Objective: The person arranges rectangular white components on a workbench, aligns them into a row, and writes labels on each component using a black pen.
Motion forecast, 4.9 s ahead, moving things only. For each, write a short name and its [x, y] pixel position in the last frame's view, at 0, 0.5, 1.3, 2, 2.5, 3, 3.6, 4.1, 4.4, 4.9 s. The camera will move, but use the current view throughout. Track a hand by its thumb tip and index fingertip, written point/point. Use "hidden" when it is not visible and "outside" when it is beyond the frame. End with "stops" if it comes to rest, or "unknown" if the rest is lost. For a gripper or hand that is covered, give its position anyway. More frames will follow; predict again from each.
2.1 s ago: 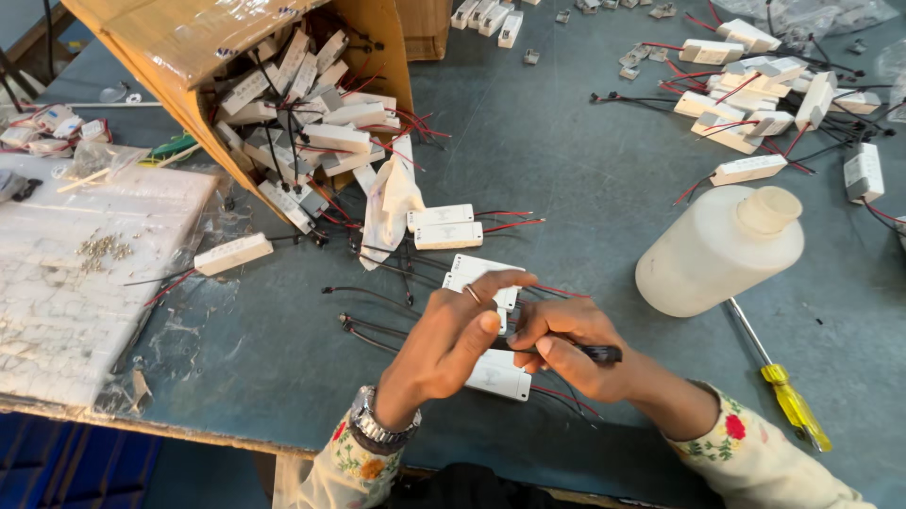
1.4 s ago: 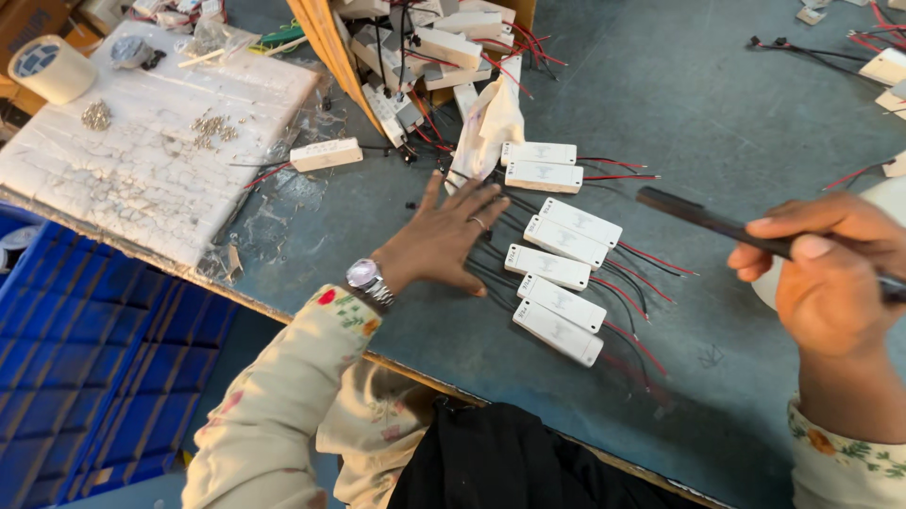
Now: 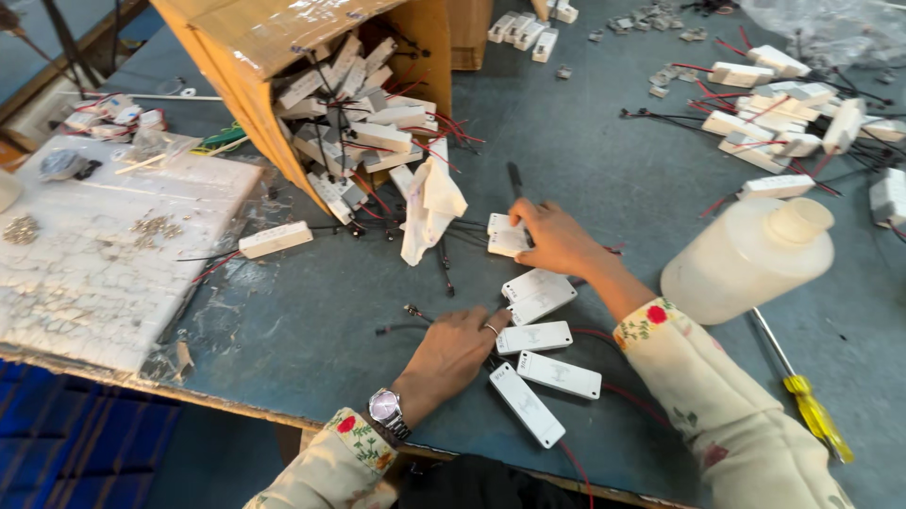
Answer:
black pen: [520, 198] [590, 236] [630, 244] [615, 249] [594, 211] [606, 216] [616, 223] [619, 231] [602, 236] [599, 241]
bunch of white wired components: [535, 334] [556, 345] [513, 326] [473, 6] hidden hidden hidden hidden hidden hidden
white cloth rag: [430, 206] [430, 206] [430, 206] [430, 206] [430, 206] [430, 206] [469, 198] [441, 240] [384, 249] [279, 264]
white wired component: hidden hidden hidden hidden [520, 162] [569, 29] hidden hidden hidden hidden
left hand: [477, 340]/[502, 311] [485, 318]/[512, 269] [478, 296]/[474, 274] [500, 91]/[496, 74] [530, 179]/[544, 142] [550, 91]/[556, 79] [512, 262]/[509, 231] [424, 229]/[428, 209] unknown
right hand: [520, 259]/[516, 221] [581, 293]/[588, 260] [624, 252]/[614, 248] [612, 272]/[606, 270] [591, 235]/[582, 235] [601, 239]/[592, 238] [607, 244]/[600, 228] [608, 248]/[602, 234] [591, 254]/[587, 240] [590, 256]/[585, 245]

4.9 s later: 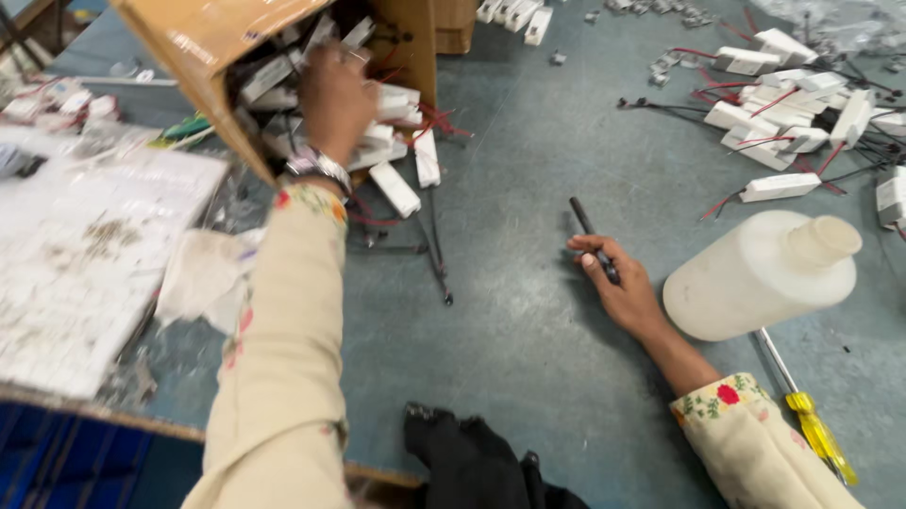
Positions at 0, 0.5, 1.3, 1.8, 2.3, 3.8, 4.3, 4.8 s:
black pen: [595, 240] [620, 207] [617, 208] [610, 206] [615, 203] [642, 308] stops
white wired component: hidden hidden hidden hidden hidden [464, 211] [464, 211] [539, 134]
left hand: [373, 82]/[364, 58] [453, 121]/[443, 96] unknown
right hand: [583, 256]/[576, 242] [610, 221]/[600, 209] [609, 220]/[597, 211] [603, 218]/[593, 207] [606, 218]/[597, 205] [620, 371]/[614, 304] [531, 208]/[527, 187] [541, 134]/[555, 88]

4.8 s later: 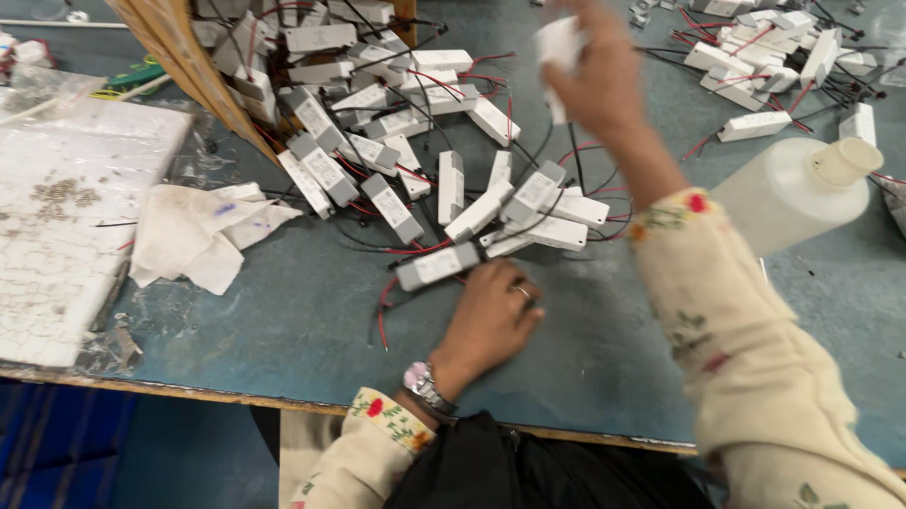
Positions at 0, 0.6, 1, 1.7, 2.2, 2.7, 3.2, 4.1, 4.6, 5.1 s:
white wired component: [562, 57] [675, 246] [552, 334] [535, 350] [534, 344] [538, 356] [538, 351] [547, 367] stops
white wired component: [532, 195] [532, 195] [532, 195] [500, 175] [573, 156] [533, 324] [536, 327] [542, 331] [545, 346] [545, 346]
white wired component: [549, 230] [549, 230] [549, 230] [549, 230] [549, 230] [521, 221] [545, 273] [682, 218] [546, 318] [547, 319]
white wired component: [575, 208] [575, 208] [575, 208] [575, 208] [575, 208] [575, 208] [575, 208] [575, 208] [575, 208] [612, 147]
left hand: [540, 313]/[537, 297] [541, 328]/[522, 279] [535, 362]/[543, 335] [521, 376]/[528, 347] [523, 370]/[531, 342] [528, 376]/[534, 331] [529, 379]/[535, 330] [534, 379]/[539, 330] [536, 397]/[535, 341] [535, 399]/[535, 343]
right hand: [549, 72]/[565, 23] [722, 222]/[726, 220] [620, 276]/[621, 257] [520, 197]/[495, 170] [590, 136]/[588, 127] [531, 243]/[541, 229] [566, 296]/[560, 262] [690, 241]/[719, 220] [570, 322]/[556, 310] [628, 174]/[635, 132]

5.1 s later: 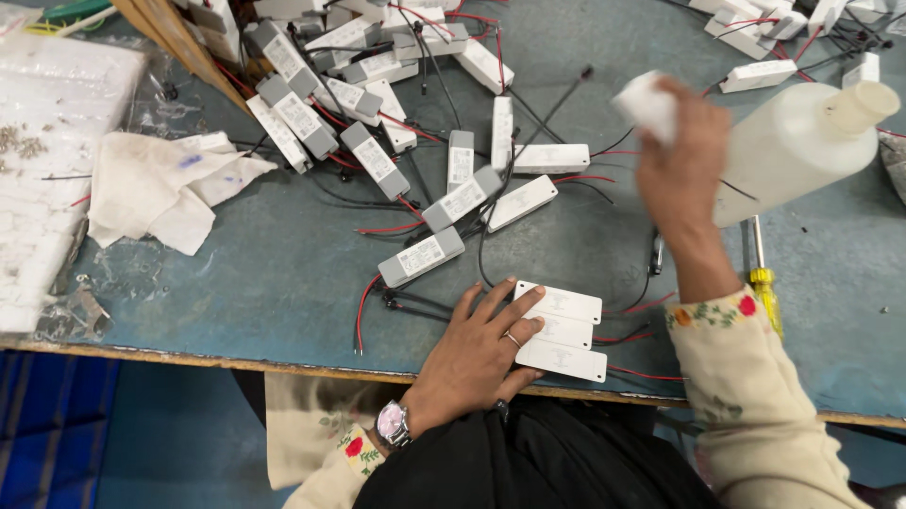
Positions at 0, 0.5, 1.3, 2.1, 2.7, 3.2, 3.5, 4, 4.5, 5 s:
white wired component: [647, 106] [564, 273] [562, 283] [509, 273] [515, 272] [492, 268] [494, 266] [490, 263] [490, 266] [519, 265]
white wired component: [520, 202] [520, 202] [561, 255] [548, 249] [548, 249] [525, 250] [529, 247] [523, 241] [523, 243] [528, 237]
white wired component: [549, 158] [549, 158] [549, 158] [564, 160] [552, 218] [516, 225] [537, 219] [537, 219] [529, 217] [534, 209]
white wired component: [501, 133] [501, 133] [501, 133] [501, 133] [501, 133] [501, 133] [499, 158] [610, 94] [536, 196] [540, 191]
left hand: [535, 380]/[535, 321] [548, 385]/[551, 320] [565, 395]/[569, 305] [464, 216]/[466, 189] [567, 373]/[580, 303] [554, 376]/[562, 299] [554, 374]/[561, 298] [548, 371]/[554, 293] [551, 373]/[552, 293] [477, 282]/[483, 264]
right hand: [640, 138]/[653, 90] [566, 278]/[547, 259] [567, 217]/[546, 201] [568, 181]/[557, 143] [553, 236]/[538, 201] [531, 227]/[503, 202] [517, 160]/[486, 134] [594, 133]/[618, 103] [542, 214]/[528, 190] [551, 223]/[533, 193]

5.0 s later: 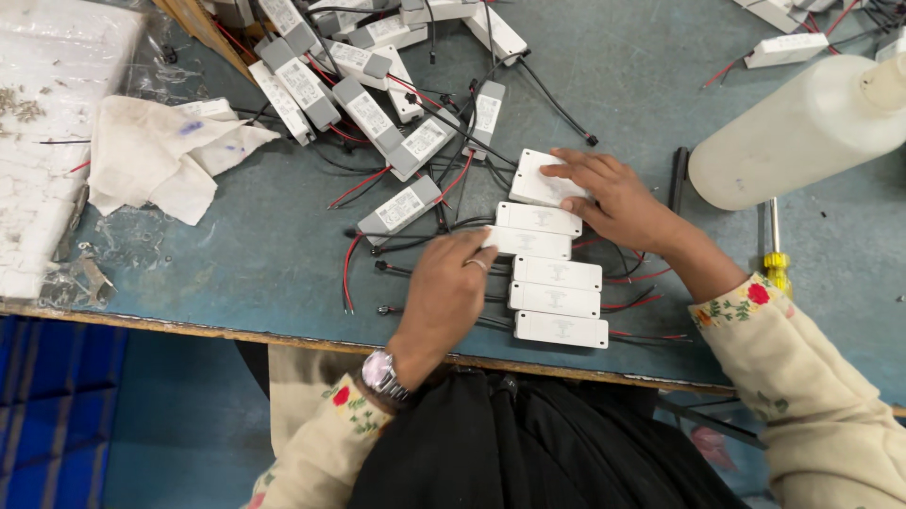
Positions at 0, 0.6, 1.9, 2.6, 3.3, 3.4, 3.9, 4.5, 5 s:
white wired component: [558, 274] [560, 275] [539, 276] stops
white wired component: [528, 245] [548, 249] [542, 254] [497, 262] stops
white wired component: [483, 120] [483, 120] [483, 120] [463, 158] [581, 116] [596, 132] [558, 155] [543, 148] [543, 148]
white wired component: [495, 34] [495, 34] [495, 34] [495, 34] [495, 34] [495, 34] [495, 34] [495, 34] outside
white wired component: [399, 209] [399, 209] [399, 209] [391, 215] [370, 230] [366, 223] [331, 192] [390, 218] [394, 197]
left hand: [484, 264]/[491, 246] [553, 356]/[575, 308] [554, 171]/[560, 135] [391, 228]/[394, 192] [371, 240]/[367, 208] [366, 232]/[361, 199] [308, 190]/[321, 169] [393, 222]/[387, 198] [432, 216]/[416, 175]
right hand: [563, 205]/[545, 174] [561, 215]/[525, 183] [575, 194]/[593, 143] [501, 151]/[462, 138] [605, 117]/[600, 84] [630, 118]/[618, 99] [574, 144]/[574, 140] [562, 17]/outside outside

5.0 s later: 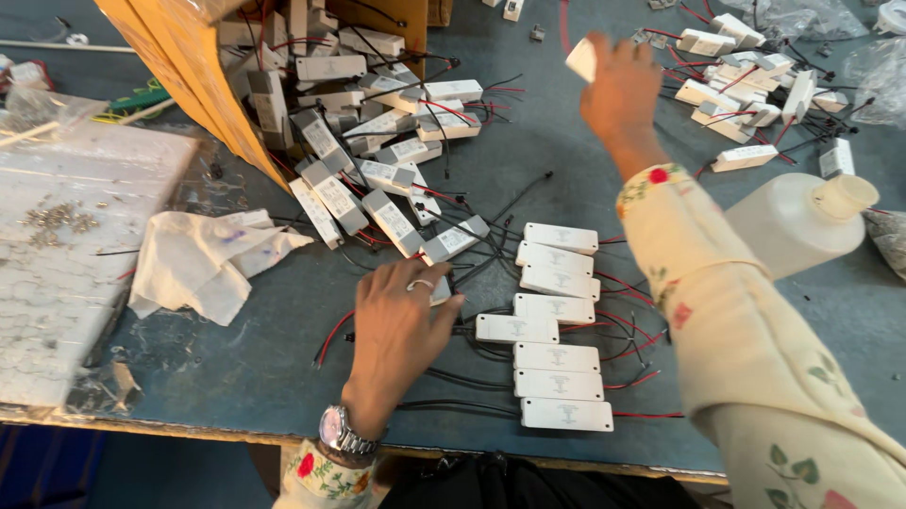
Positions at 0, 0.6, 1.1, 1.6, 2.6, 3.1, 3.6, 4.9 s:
white wired component: [585, 59] [576, 208] [556, 219] [549, 219] [551, 222] [552, 223] [539, 220] [573, 235]
white wired component: [454, 239] [467, 231] [462, 233] [375, 212] [683, 84] [549, 193] [543, 199] [570, 214]
white wired component: [435, 291] [424, 307] [424, 307] [424, 307] [424, 307] [423, 310] [343, 291] [589, 157]
left hand: [458, 303]/[444, 268] [459, 243]/[466, 231] [442, 238]/[448, 228] [373, 195]/[371, 196] [647, 169]/[654, 94] [423, 307]/[417, 284] [318, 294]/[334, 274] [567, 266]/[544, 198]
right hand: [592, 88]/[597, 41] [588, 186]/[602, 182] [555, 222]/[548, 206] [540, 240]/[540, 210] [660, 81]/[649, 69] [558, 204]/[547, 172] [520, 234]/[537, 186] [581, 175]/[573, 133]

